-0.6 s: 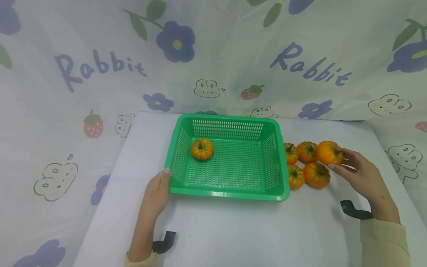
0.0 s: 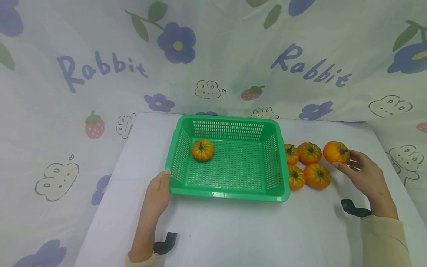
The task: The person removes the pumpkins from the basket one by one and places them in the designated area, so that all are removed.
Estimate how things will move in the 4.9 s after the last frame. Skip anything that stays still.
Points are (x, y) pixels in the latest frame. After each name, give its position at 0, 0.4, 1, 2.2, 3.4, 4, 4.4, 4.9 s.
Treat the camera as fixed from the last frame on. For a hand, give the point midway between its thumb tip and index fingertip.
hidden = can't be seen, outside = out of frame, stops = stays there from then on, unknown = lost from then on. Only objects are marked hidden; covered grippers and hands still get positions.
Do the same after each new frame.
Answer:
right hand: (345, 157) (343, 157) (339, 158) (326, 143) (211, 144) (203, 147) stops

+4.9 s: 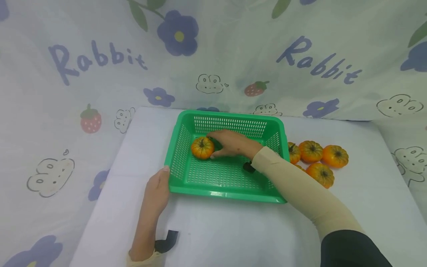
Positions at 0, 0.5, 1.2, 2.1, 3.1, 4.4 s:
small orange pumpkin: (202, 148) (201, 149) (200, 152) (201, 152) (200, 155) (214, 158)
right hand: (204, 147) (202, 149) (198, 151) (199, 151) (199, 155) (216, 159)

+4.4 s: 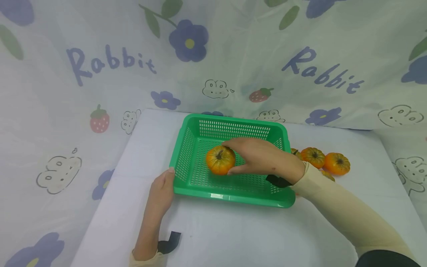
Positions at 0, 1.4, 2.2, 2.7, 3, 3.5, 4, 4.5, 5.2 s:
small orange pumpkin: (220, 160) (274, 158) (315, 158) (337, 164) (345, 168) (356, 178) (351, 184) (349, 186) (347, 186)
right hand: (221, 161) (277, 160) (319, 161) (341, 167) (351, 172) (365, 182) (360, 188) (356, 189) (354, 189)

